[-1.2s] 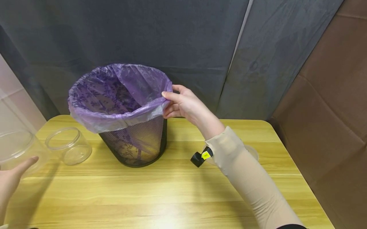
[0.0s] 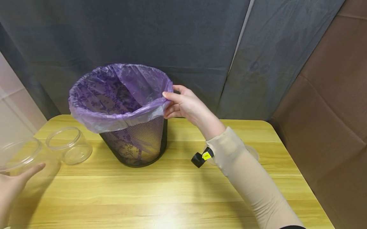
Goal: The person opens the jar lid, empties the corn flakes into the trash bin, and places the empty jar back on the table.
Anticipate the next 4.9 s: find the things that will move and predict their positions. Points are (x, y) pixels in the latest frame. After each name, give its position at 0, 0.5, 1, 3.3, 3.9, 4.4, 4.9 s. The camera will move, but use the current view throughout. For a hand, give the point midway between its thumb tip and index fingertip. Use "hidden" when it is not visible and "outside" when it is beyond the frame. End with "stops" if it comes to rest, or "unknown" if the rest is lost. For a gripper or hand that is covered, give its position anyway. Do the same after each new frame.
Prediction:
left hand: (8, 157) (13, 164) (19, 167) (12, 152) (25, 143) (36, 138) unknown
right hand: (158, 91) (158, 91) (158, 91) (168, 91) (184, 97) (207, 103) unknown

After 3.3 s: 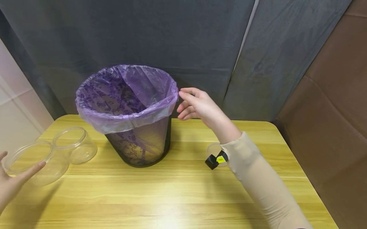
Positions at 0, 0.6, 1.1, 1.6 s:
left hand: (21, 151) (34, 143) (44, 137) unknown
right hand: (172, 92) (188, 98) (210, 105) unknown

